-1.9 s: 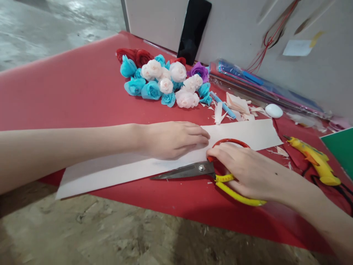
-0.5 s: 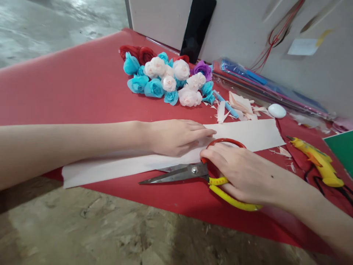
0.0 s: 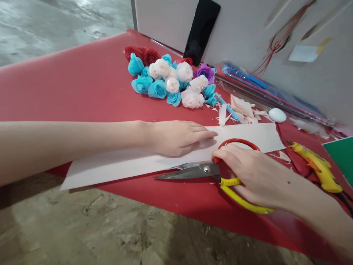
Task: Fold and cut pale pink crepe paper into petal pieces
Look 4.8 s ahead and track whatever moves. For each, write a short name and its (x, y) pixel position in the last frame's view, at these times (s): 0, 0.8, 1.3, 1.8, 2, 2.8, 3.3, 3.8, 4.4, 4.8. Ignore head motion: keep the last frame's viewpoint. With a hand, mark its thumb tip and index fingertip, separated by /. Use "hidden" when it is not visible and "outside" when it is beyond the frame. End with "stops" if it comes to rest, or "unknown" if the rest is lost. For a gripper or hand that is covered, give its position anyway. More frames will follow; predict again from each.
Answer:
scissors with red and yellow handles: (217, 172) (197, 171) (199, 174) (199, 174) (203, 171) (187, 173) (188, 176) (191, 175) (181, 175) (178, 177)
left hand: (202, 145)/(215, 138) (199, 147)/(223, 132) (201, 144)/(221, 132) (200, 144)/(220, 130) (200, 144)/(221, 131) (199, 151)/(220, 137) (199, 150)/(220, 135) (199, 150)/(218, 135) (196, 151)/(220, 133) (198, 148)/(221, 133)
right hand: (233, 174)/(214, 163) (213, 175)/(196, 165) (217, 170)/(205, 174) (216, 176)/(199, 167) (218, 175)/(201, 164) (202, 174)/(189, 167) (207, 171)/(191, 168) (209, 175)/(190, 165) (198, 175)/(181, 164) (193, 173)/(180, 167)

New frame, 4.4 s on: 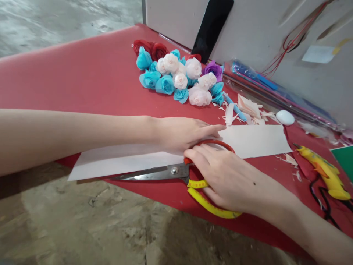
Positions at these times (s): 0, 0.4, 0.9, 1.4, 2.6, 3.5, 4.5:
scissors with red and yellow handles: (186, 173) (183, 174) (183, 175) (184, 177) (206, 180) (217, 182) (202, 174)
long pale pink crepe paper strip: (176, 156) (176, 156) (176, 156) (177, 157) (217, 144) (214, 141) (213, 135)
left hand: (201, 150)/(227, 133) (203, 147)/(227, 133) (203, 144)/(225, 133) (202, 143)/(223, 132) (207, 138)/(214, 146) (188, 149)/(201, 152) (184, 149)/(201, 150)
right hand: (203, 174)/(186, 162) (199, 172)/(185, 165) (202, 169)/(192, 172) (204, 167)/(193, 172) (216, 180)/(202, 162) (232, 182)/(209, 157) (218, 169)/(199, 160)

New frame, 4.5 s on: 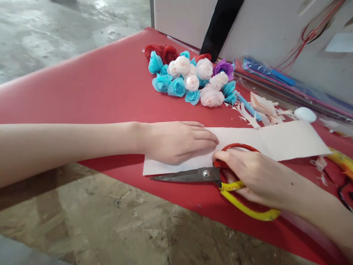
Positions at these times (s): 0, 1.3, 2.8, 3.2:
scissors with red and yellow handles: (218, 177) (213, 179) (205, 179) (206, 183)
right hand: (235, 172)/(214, 163) (227, 169)/(212, 168) (217, 177)/(205, 171) (221, 170)/(208, 174)

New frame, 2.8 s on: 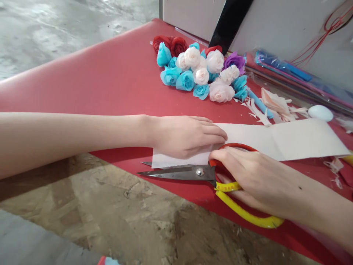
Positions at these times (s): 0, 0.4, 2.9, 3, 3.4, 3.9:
scissors with red and yellow handles: (212, 175) (214, 179) outside outside outside hidden
long pale pink crepe paper strip: (237, 135) (237, 137) (239, 150) (240, 151) (248, 165) (242, 168)
right hand: (225, 174)/(214, 168) (230, 167)/(216, 170) outside outside outside unknown

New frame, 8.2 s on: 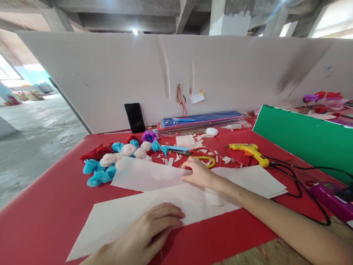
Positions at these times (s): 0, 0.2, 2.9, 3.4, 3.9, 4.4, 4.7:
long pale pink crepe paper strip: (185, 202) (171, 205) stops
folded pale pink crepe paper strip: (165, 177) (175, 168) (166, 141) (166, 145) (193, 155) (198, 178) (196, 177)
left hand: (166, 228)/(186, 231) (166, 212)/(173, 219) (169, 150)/(182, 149) (172, 147)/(174, 138) (196, 178)/(201, 162) (184, 155)/(185, 153) (178, 151)/(177, 148)
right hand: (178, 174)/(181, 173) (181, 160)/(183, 160) (186, 127)/(178, 127) (185, 135)/(185, 129) (196, 123)/(196, 129) (187, 135)/(189, 139) (187, 133)/(187, 137)

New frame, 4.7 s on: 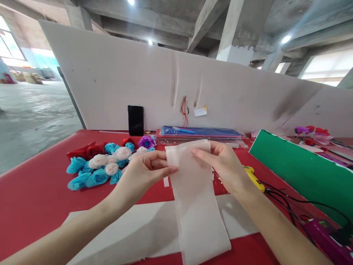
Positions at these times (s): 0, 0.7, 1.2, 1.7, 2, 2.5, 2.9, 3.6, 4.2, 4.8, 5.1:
folded pale pink crepe paper strip: (196, 199) (194, 199) (191, 192) (186, 189) (178, 186) (179, 180) (178, 179) (174, 185) (184, 177) (181, 181) (183, 202)
left hand: (180, 167)/(178, 162) (178, 165)/(172, 170) (173, 162)/(157, 181) (170, 158)/(155, 174) (167, 154)/(161, 166) (161, 153)/(151, 172) (163, 152)/(158, 168) (160, 165)/(165, 170) (188, 182)/(186, 192) (188, 180)/(183, 184) (190, 197)/(183, 204)
right hand: (192, 148)/(190, 152) (189, 152)/(190, 153) (189, 153)/(189, 154) (188, 156)/(190, 158) (189, 152)/(190, 157) (193, 148)/(195, 152) (195, 148)/(194, 151) (180, 168)/(185, 162) (188, 158)/(189, 163) (191, 151)/(191, 155) (186, 166)/(187, 175)

